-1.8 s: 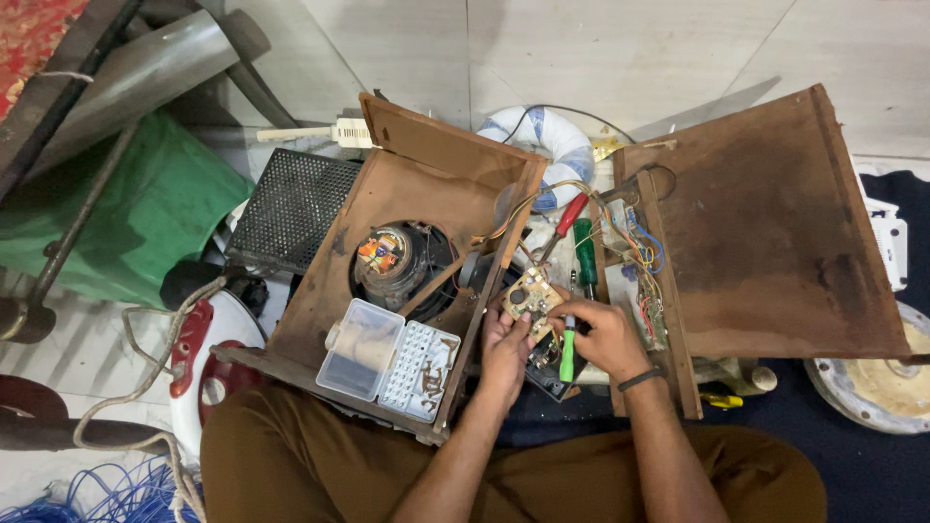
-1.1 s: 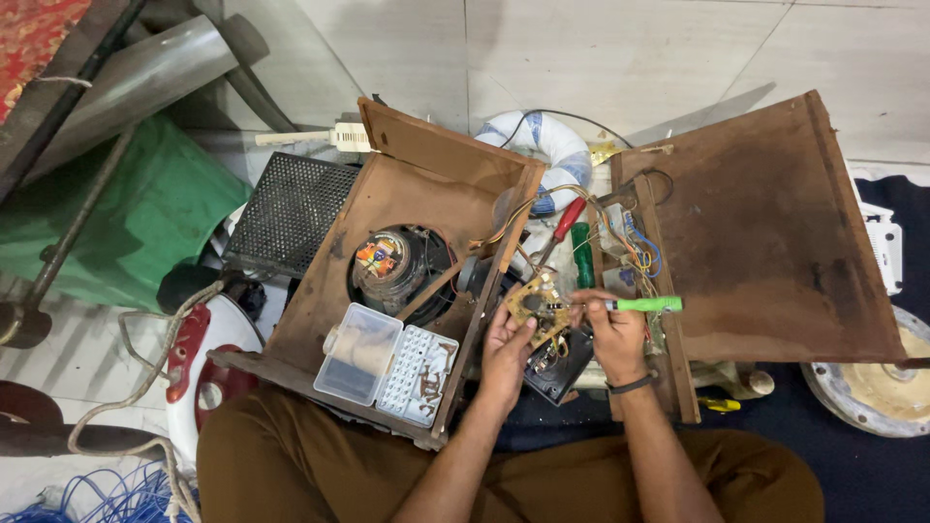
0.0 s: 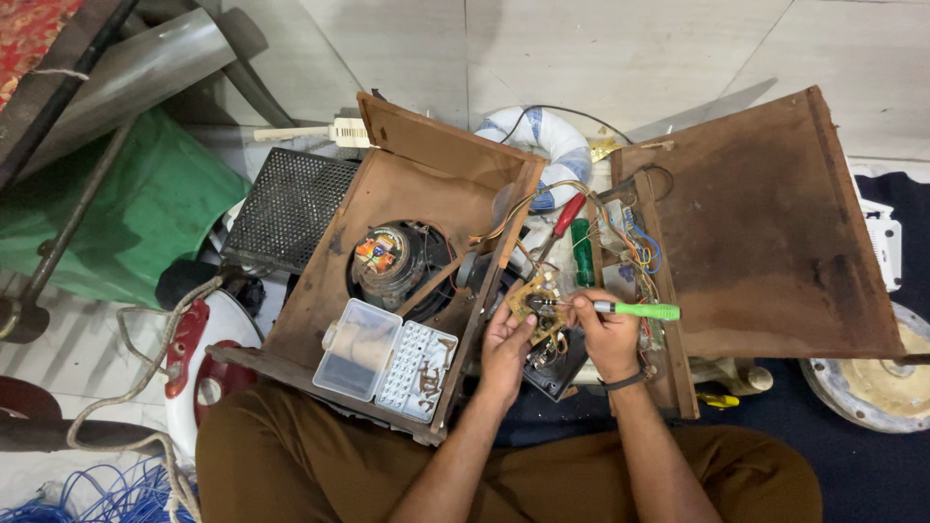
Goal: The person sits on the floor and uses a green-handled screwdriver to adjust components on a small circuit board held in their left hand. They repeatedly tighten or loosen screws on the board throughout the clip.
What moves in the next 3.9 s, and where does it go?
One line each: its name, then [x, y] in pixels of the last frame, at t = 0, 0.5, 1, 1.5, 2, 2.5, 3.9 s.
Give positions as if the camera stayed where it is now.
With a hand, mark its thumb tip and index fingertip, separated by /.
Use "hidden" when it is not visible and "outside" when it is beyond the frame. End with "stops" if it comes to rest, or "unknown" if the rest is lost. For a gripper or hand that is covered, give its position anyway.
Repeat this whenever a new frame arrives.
green-handled screwdriver: [622, 308] [618, 297] [561, 304] [562, 289] [562, 289] [557, 293] [564, 287]
left hand: [534, 318]/[523, 281] [536, 320]/[525, 285] [542, 325]/[528, 288] [554, 332]/[535, 283] [556, 334]/[538, 284] [557, 335]/[537, 286] [532, 318]/[533, 302]
right hand: [577, 300]/[570, 300] [586, 298]/[580, 305] [550, 315]/[563, 301] [560, 318]/[554, 294] [563, 318]/[565, 284] [551, 314]/[561, 296] [552, 314]/[555, 305]

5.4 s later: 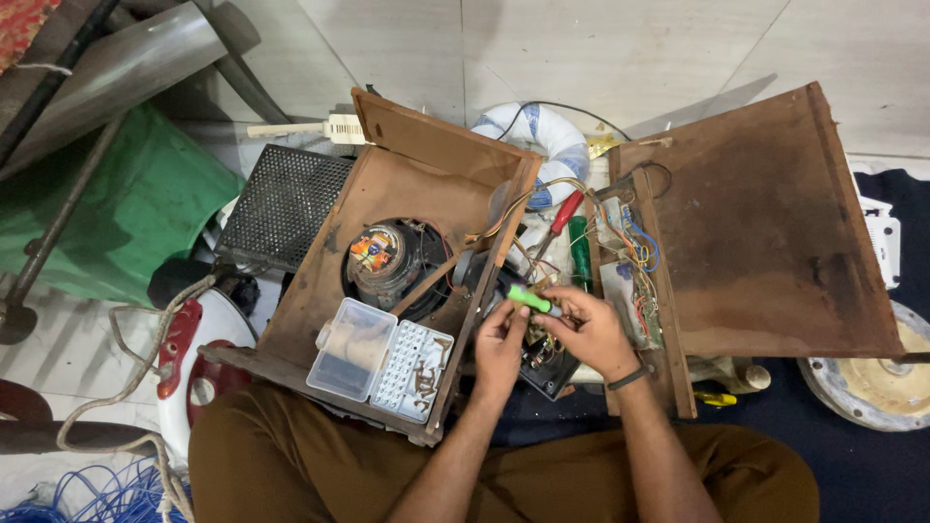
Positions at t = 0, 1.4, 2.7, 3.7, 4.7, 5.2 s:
green-handled screwdriver: [541, 304] [606, 295] [597, 319] [574, 316] [574, 350] [599, 340]
right hand: [536, 319]/[541, 292] [569, 297]/[572, 288] [565, 306]/[573, 300] [555, 308]/[554, 299] [537, 310]/[552, 315] [558, 308]/[566, 304]

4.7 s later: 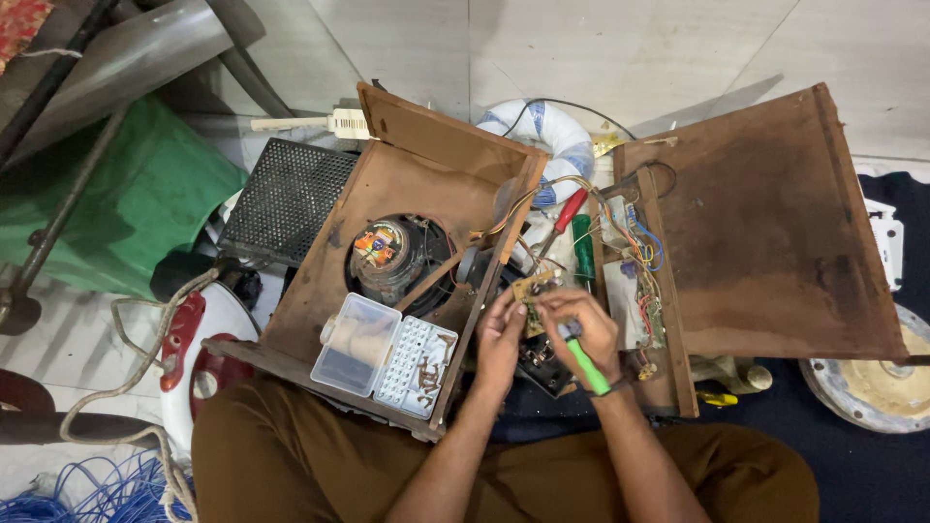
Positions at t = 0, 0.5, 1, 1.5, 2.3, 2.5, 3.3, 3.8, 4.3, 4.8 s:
green-handled screwdriver: [575, 349] [601, 339] [611, 318] [602, 323] [596, 324] [596, 326] [601, 322] [614, 321] [587, 343] [601, 333]
right hand: [539, 308]/[554, 313] [560, 306]/[568, 302] [566, 299]/[568, 301] [559, 299]/[561, 297] [552, 303]/[559, 298] [554, 303]/[559, 298] [557, 302]/[560, 298] [572, 299]/[571, 298] [542, 316]/[548, 312] [558, 305]/[561, 304]

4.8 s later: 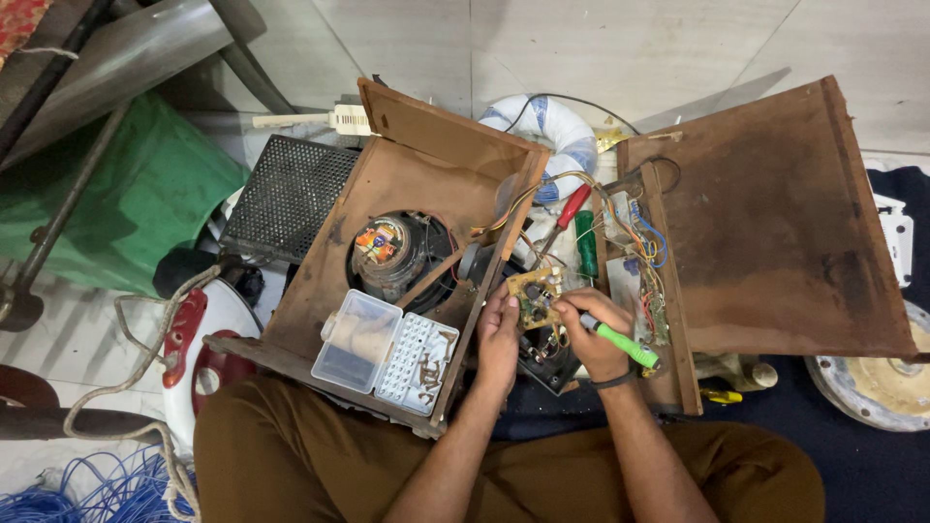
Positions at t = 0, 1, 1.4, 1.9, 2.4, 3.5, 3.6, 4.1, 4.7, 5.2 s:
green-handled screwdriver: [603, 330] [611, 323] [613, 323] [572, 345] [594, 332] [619, 306] [625, 300] [619, 293] [615, 299] [608, 318]
right hand: [560, 301]/[564, 300] [564, 300]/[564, 299] [564, 298]/[566, 299] [535, 315]/[543, 309] [555, 303]/[565, 308] [577, 289]/[577, 302] [584, 283]/[583, 300] [579, 277]/[575, 297] [579, 279]/[574, 297] [571, 293]/[567, 303]

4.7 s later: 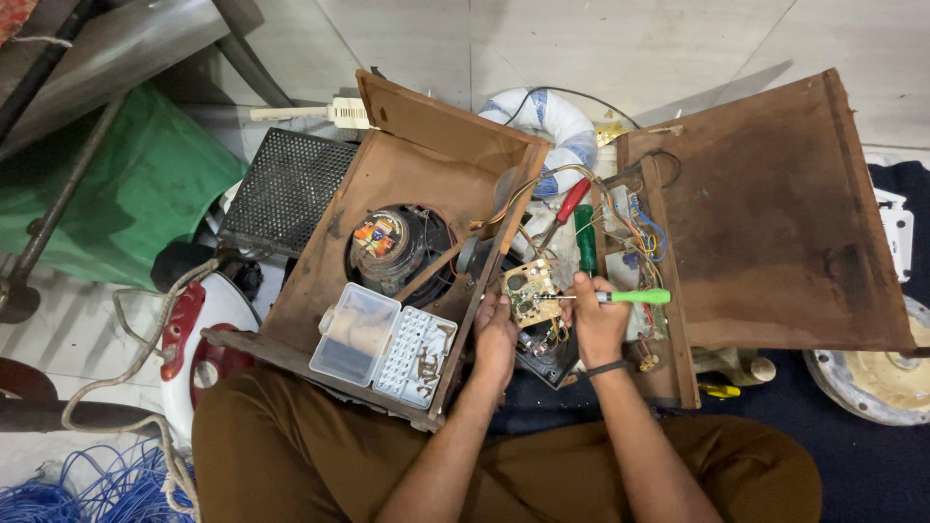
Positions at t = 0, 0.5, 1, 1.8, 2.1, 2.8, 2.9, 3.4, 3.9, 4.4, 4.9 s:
green-handled screwdriver: [615, 296] [608, 316] [622, 305] [636, 307] [624, 314] [597, 317] [594, 317] [590, 313] [597, 307] stops
right hand: [579, 276]/[574, 295] [571, 291]/[567, 301] [582, 286]/[586, 302] [598, 281]/[593, 293] [588, 280]/[584, 272] [566, 297]/[558, 281] [558, 300]/[555, 284] [563, 284]/[565, 277] [563, 287]/[561, 278] stops

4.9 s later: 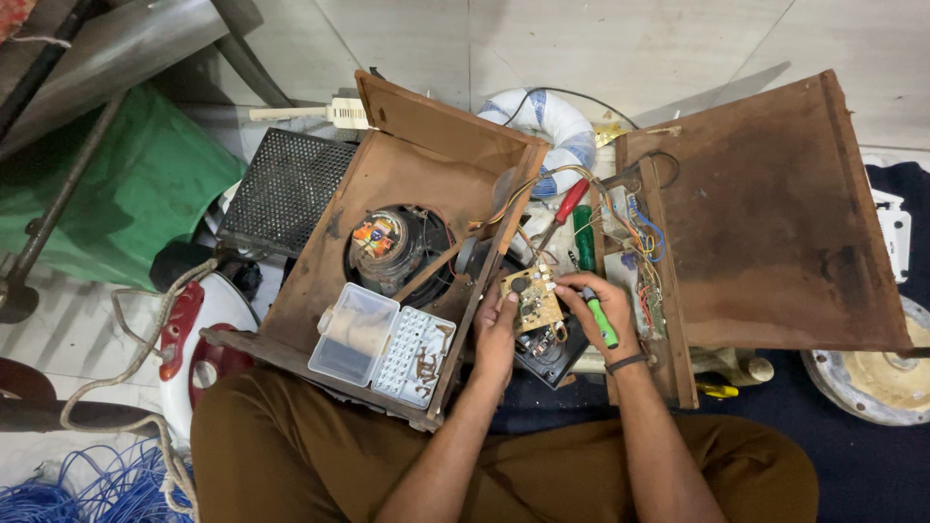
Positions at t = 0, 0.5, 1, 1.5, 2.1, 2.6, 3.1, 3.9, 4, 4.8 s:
green-handled screwdriver: [596, 307] [599, 306] [596, 309] [613, 300] [625, 302] [616, 300] [613, 297] [611, 295] [612, 297] [568, 327]
right hand: [559, 291]/[558, 282] [560, 296]/[558, 287] [560, 298]/[557, 291] [580, 277]/[577, 259] [579, 288]/[574, 296] [568, 288]/[571, 304] [566, 288]/[569, 306] [566, 285]/[566, 307] [565, 284]/[567, 308] [535, 310]/[556, 322]

